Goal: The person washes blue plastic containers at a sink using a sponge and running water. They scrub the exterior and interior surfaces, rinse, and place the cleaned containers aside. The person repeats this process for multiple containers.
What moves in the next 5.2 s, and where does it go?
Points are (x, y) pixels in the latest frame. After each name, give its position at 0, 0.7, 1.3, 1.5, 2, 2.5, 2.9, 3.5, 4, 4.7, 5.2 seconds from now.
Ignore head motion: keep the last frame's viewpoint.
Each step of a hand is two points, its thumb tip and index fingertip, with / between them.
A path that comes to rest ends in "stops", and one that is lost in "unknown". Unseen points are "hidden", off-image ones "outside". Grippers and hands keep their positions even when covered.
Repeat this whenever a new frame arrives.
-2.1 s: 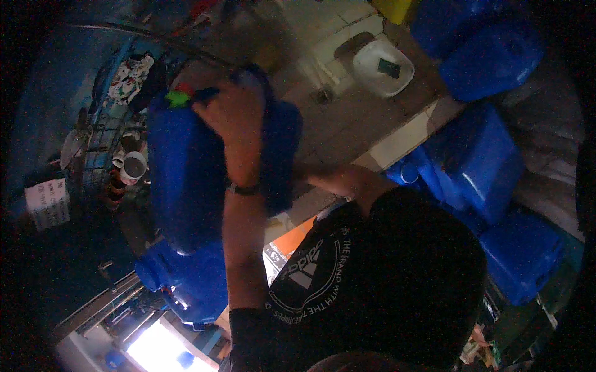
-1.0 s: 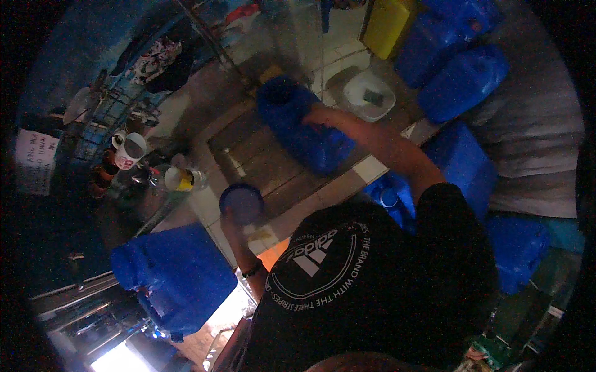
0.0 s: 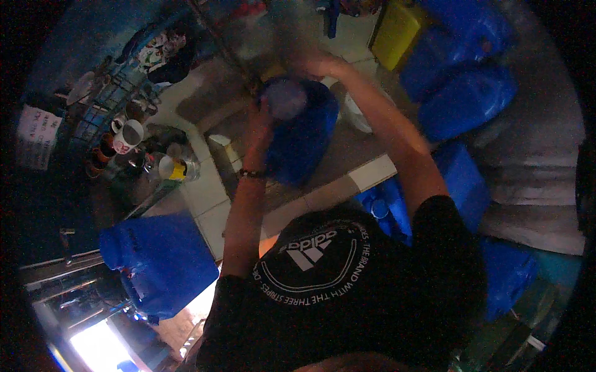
blue plastic jerrycan with green and red spigot: (302, 138) (302, 138) (302, 138) (302, 138) (302, 138) (302, 138) (302, 138) (302, 138) (302, 138) (318, 125) (323, 121)
round blue jerrycan cap with white liner: (284, 99) (334, 81) (328, 86) (328, 87) (320, 69) (255, 70) (280, 81) (322, 73) (321, 64) (219, 147) (261, 134)
left hand: (266, 99)/(258, 100) (316, 79)/(315, 74) (315, 78)/(310, 78) (318, 76)/(311, 73) (320, 68)/(318, 47) (252, 74)/(255, 67) (274, 78)/(275, 73) (328, 71)/(326, 55) (335, 71)/(334, 56) (215, 142)/(212, 134) (264, 136)/(267, 135)
right hand: (290, 66)/(294, 63) (349, 82)/(345, 81) (347, 88)/(347, 85) (345, 90)/(345, 85) (335, 87)/(332, 85) (296, 62)/(296, 58) (294, 56)/(291, 58) (314, 54)/(317, 52) (304, 121)/(297, 131) (333, 123)/(335, 117) (355, 119)/(357, 107)

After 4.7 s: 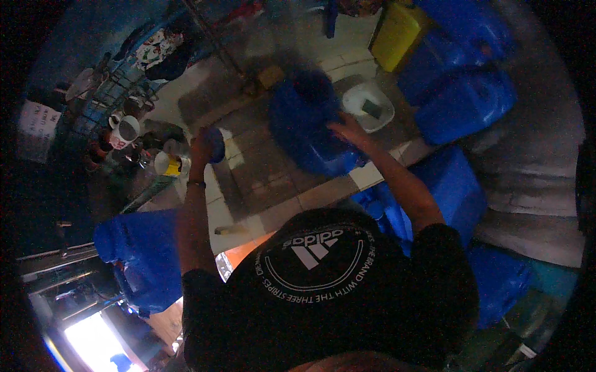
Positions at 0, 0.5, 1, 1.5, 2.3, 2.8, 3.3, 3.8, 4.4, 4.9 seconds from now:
blue plastic jerrycan with green and red spigot: (312, 126) (317, 122) (297, 111) (304, 119) (302, 122) (257, 142) (213, 148) (209, 141) (236, 110) (245, 110)
round blue jerrycan cap with white liner: (213, 145) (256, 133) (231, 144) (248, 147) (243, 148) (208, 112) (272, 95) (283, 100) (332, 89) (344, 95)
left hand: (210, 140)/(207, 132) (259, 135)/(261, 134) (237, 157)/(241, 154) (241, 159)/(247, 157) (241, 158)/(248, 157) (199, 118)/(187, 130) (268, 91)/(257, 95) (280, 96)/(274, 94) (322, 93)/(312, 80) (333, 97)/(323, 86)
right hand: (327, 124)/(329, 119) (349, 121)/(351, 109) (346, 117)/(349, 96) (344, 109)/(343, 92) (338, 106)/(341, 92) (306, 137)/(306, 138) (281, 200)/(280, 203) (279, 202)/(279, 203) (293, 185)/(294, 185) (300, 184)/(301, 182)

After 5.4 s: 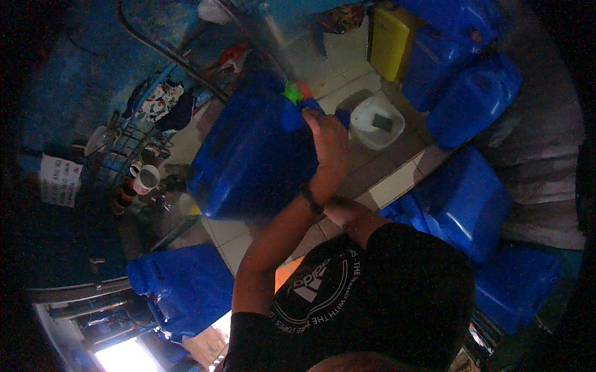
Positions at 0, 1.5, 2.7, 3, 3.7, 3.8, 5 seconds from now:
blue plastic jerrycan with green and red spigot: (255, 151) (308, 155) (314, 168) stops
round blue jerrycan cap with white liner: (341, 120) (240, 229) (305, 119) (330, 111) (322, 116) (322, 116) (313, 111)
left hand: (333, 127)/(322, 119) (237, 236)/(233, 232) (288, 117)/(283, 114) (321, 116)/(316, 109) (318, 108)/(314, 99) (318, 102)/(313, 91) (316, 102)/(311, 94)
right hand: (321, 207)/(323, 204) (315, 141)/(311, 131) (314, 115)/(313, 105) (339, 113)/(338, 106) (338, 116)/(336, 114) (339, 116)/(337, 115) (336, 121)/(339, 117)

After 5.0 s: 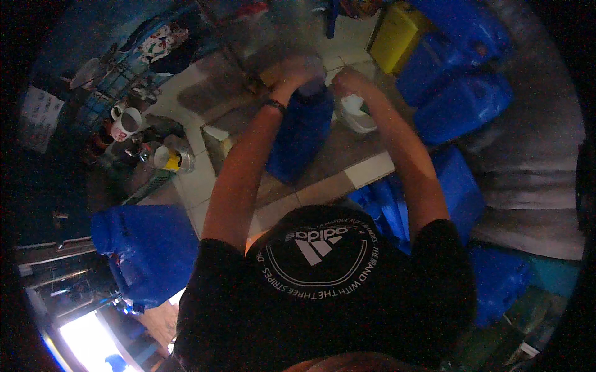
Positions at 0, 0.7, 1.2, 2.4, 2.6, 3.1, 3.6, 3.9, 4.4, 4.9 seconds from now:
blue plastic jerrycan with green and red spigot: (302, 133) (300, 130) (320, 125) (281, 126) (280, 137) (259, 170) (238, 147) (227, 163) (267, 148) (311, 138)
round blue jerrycan cap with white liner: (310, 79) (271, 100) (249, 113) (219, 199) (212, 208) (227, 280) (242, 293) (234, 299) (155, 212) (249, 114)
left hand: (315, 69)/(310, 63) (248, 87)/(247, 80) (249, 114)/(249, 109) (212, 200)/(208, 197) (202, 214)/(197, 214) (222, 287)/(222, 295) (239, 301)/(239, 308) (231, 307)/(233, 315) (169, 223)/(147, 234) (285, 138)/(276, 111)
right hand: (330, 92)/(333, 90) (297, 123)/(294, 124) (341, 128)/(345, 110) (344, 113)/(344, 98) (356, 130)/(349, 133) (339, 143)/(335, 148) (337, 136)/(332, 141) (328, 121)/(321, 124) (300, 125)/(276, 100) (314, 125)/(299, 102)

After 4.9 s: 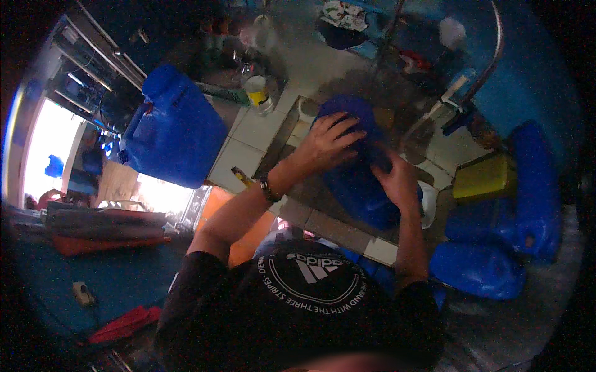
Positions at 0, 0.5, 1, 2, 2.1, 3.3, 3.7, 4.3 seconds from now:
blue plastic jerrycan with green and red spigot: (365, 174) (341, 170) (337, 143) (105, 147) (100, 153) (80, 149) (74, 153) (89, 165)
round blue jerrycan cap with white liner: (346, 119) (340, 117) (344, 87) (89, 100) (88, 113) (76, 141) (71, 148) (89, 158)
blue plastic jerrycan with bright blue cap: (173, 130) (173, 130) (164, 154) (142, 213) (135, 204) (87, 178) (77, 179) (85, 178)
left hand: (350, 157)/(363, 135) (297, 112)/(297, 94) (133, 165)/(125, 167) (134, 225)/(132, 230) (128, 213)/(126, 218) (85, 182)/(86, 188) (78, 183)/(78, 189) (87, 183)/(87, 186)
right hand: (374, 169)/(381, 146) (370, 164)/(369, 130) (383, 142)/(389, 105) (95, 124)/(87, 111) (93, 133)/(87, 120) (82, 143)/(83, 139) (76, 150)/(78, 147) (92, 169)/(96, 166)

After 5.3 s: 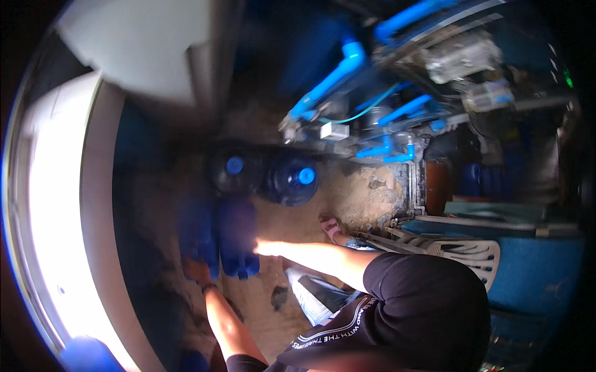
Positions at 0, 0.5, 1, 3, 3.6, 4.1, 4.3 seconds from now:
blue plastic jerrycan with bright blue cap: (198, 238) (207, 247) hidden hidden hidden hidden hidden
left hand: (201, 258)/(187, 256) (306, 233)/(302, 227) (431, 178)/(431, 173) (538, 144)/(540, 143) (500, 133)/(499, 131) (501, 137)/(502, 136) (496, 139)/(496, 137)
right hand: (256, 252)/(254, 245) (404, 241)/(404, 239) (434, 210)/(435, 206) (547, 170)/(549, 171) (526, 157)/(524, 157) (526, 151)/(526, 151) (530, 154)/(531, 154)

